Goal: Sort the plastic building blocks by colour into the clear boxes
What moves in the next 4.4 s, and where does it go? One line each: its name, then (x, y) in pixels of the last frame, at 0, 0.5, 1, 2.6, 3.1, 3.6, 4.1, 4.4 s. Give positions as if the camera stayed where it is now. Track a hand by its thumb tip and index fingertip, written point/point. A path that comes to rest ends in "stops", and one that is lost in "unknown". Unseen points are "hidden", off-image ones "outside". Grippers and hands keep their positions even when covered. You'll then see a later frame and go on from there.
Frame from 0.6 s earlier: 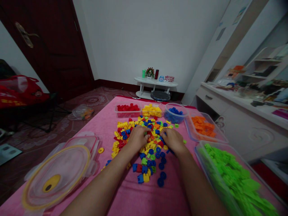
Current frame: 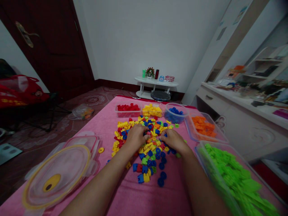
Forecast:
handful of blue blocks: hidden (169, 132) hidden (167, 126) (155, 126) (181, 108) hidden hidden
left hand: (149, 135)/(149, 131) (154, 137)/(153, 132) (153, 135)/(153, 134) (146, 121)/(149, 125) (155, 129)/(157, 122) (138, 115)/(140, 113) (146, 146)/(148, 141) (145, 148)/(149, 140)
right hand: (161, 136)/(163, 137) (168, 123)/(164, 125) (160, 129)/(160, 127) (157, 125)/(157, 123) (154, 125)/(151, 128) (183, 100)/(183, 102) (169, 134)/(168, 134) (180, 157)/(179, 153)

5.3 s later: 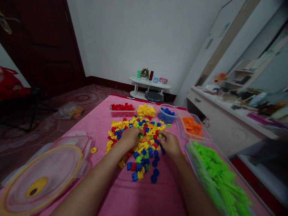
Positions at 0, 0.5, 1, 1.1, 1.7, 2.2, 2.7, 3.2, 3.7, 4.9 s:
clear box of green blocks: (216, 176) (216, 176) (216, 176) (216, 176) (216, 176) (216, 176) (229, 177) (224, 174) (221, 172) (217, 165)
handful of green blocks: (160, 136) (155, 135) (153, 137) (162, 136) hidden hidden hidden hidden hidden hidden
left hand: (138, 139)/(143, 135) (143, 133)/(146, 130) (151, 134)/(155, 129) (150, 131)/(153, 128) (151, 131)/(153, 130) (157, 137)/(160, 136) (184, 138)/(191, 130) (185, 139)/(187, 132) (185, 137)/(186, 132) (161, 140)/(166, 130)
right hand: (160, 138)/(158, 134) (155, 132)/(154, 131) (155, 129)/(153, 133) (165, 128)/(162, 130) (225, 142)/(216, 146) (203, 128)/(203, 127) (244, 186)/(240, 177) (251, 195)/(238, 185) (241, 186)/(232, 182) (233, 163)/(230, 159)

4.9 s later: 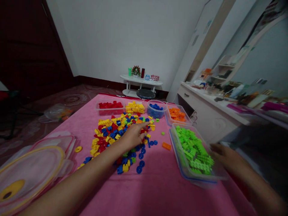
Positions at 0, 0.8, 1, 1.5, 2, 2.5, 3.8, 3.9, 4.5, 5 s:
clear box of green blocks: (193, 150) (165, 141) stops
long orange brick: (166, 146) (148, 127) (140, 121) (140, 128) hidden hidden hidden hidden hidden hidden
small orange block: (111, 153) (111, 153) (111, 153) (111, 153) (103, 163) (132, 135) hidden hidden hidden hidden
left hand: (146, 133)/(151, 124) (129, 135)/(134, 134) (128, 136)/(134, 135) (104, 129)/(105, 125) (103, 121)/(104, 117) (99, 147)/(95, 135) (115, 138)/(112, 127) (119, 137)/(116, 126) (125, 117)/(127, 115) (113, 124)/(115, 124)
right hand: (210, 147)/(209, 145) (149, 130)/(147, 122) (138, 123)/(137, 118) (138, 130)/(136, 125) (89, 169)/(88, 164) (119, 135)/(121, 136) (125, 130)/(126, 131) (128, 127)/(129, 129) (141, 125)/(141, 123) (140, 125)/(140, 126)

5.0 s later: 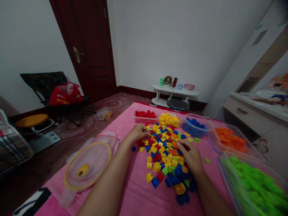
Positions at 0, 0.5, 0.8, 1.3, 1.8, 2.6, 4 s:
few red blocks: (146, 133) (143, 130) (141, 129) (146, 119) (150, 111) hidden hidden
red block: hidden hidden hidden hidden hidden (138, 143) (143, 110)
left hand: (149, 135)/(150, 135) (151, 142)/(150, 138) (144, 124)/(144, 122) (148, 124)/(145, 123) (154, 109)/(153, 109) (137, 133)/(138, 132) (147, 110)/(147, 109)

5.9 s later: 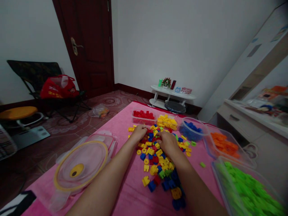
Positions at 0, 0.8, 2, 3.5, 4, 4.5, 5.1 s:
handful of red blocks: hidden hidden hidden (152, 137) (152, 126) (155, 118) hidden
right hand: (159, 140)/(158, 136) (158, 151)/(155, 148) (178, 131)/(176, 128) (165, 156)/(165, 154) (175, 135)/(174, 133) (162, 156)/(159, 157) (166, 165)/(161, 163)

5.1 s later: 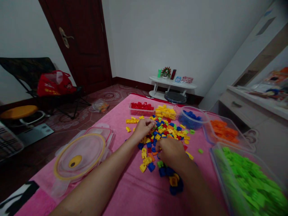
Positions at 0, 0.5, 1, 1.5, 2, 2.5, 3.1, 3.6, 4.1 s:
few orange blocks: (152, 156) (155, 148) (186, 133) (219, 117) hidden hidden hidden hidden hidden
left hand: (155, 123)/(157, 124) (153, 123)/(154, 124) (151, 125)/(153, 125) (152, 127)/(154, 128) (151, 128)/(154, 128) (151, 141)/(151, 137) (150, 142)/(149, 138) (136, 136)/(138, 133) (136, 139)/(135, 136)

